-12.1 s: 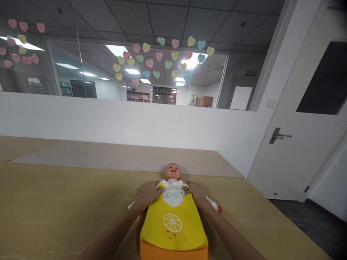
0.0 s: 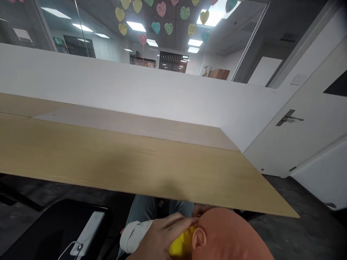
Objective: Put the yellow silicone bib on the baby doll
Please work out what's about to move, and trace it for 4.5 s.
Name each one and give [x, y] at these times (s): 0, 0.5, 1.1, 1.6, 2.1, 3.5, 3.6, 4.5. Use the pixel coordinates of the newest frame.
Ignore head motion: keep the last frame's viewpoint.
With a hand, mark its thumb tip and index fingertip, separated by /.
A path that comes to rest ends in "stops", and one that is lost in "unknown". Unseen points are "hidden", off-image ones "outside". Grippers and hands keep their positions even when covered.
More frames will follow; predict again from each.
baby doll in white clothes: [209, 242] outside outside outside [172, 259] [166, 245] [166, 241] [169, 205]
yellow silicone bib: [182, 246] [159, 253] [152, 248] [150, 246] [152, 240] outside outside [195, 230]
left hand: outside/[197, 218] [178, 230]/[184, 218] [173, 211]/[174, 207] [173, 226]/[164, 222] [169, 221]/[173, 221] [159, 238]/[166, 215] [157, 233]/[165, 218] unknown

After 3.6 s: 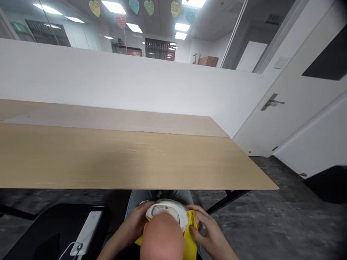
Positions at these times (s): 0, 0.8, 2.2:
baby doll in white clothes: [164, 227] [163, 195] [171, 141]
yellow silicone bib: [189, 244] [189, 214] [171, 160]
right hand: [192, 227]/[198, 231] [190, 178]/[194, 185] [182, 141]/[183, 139]

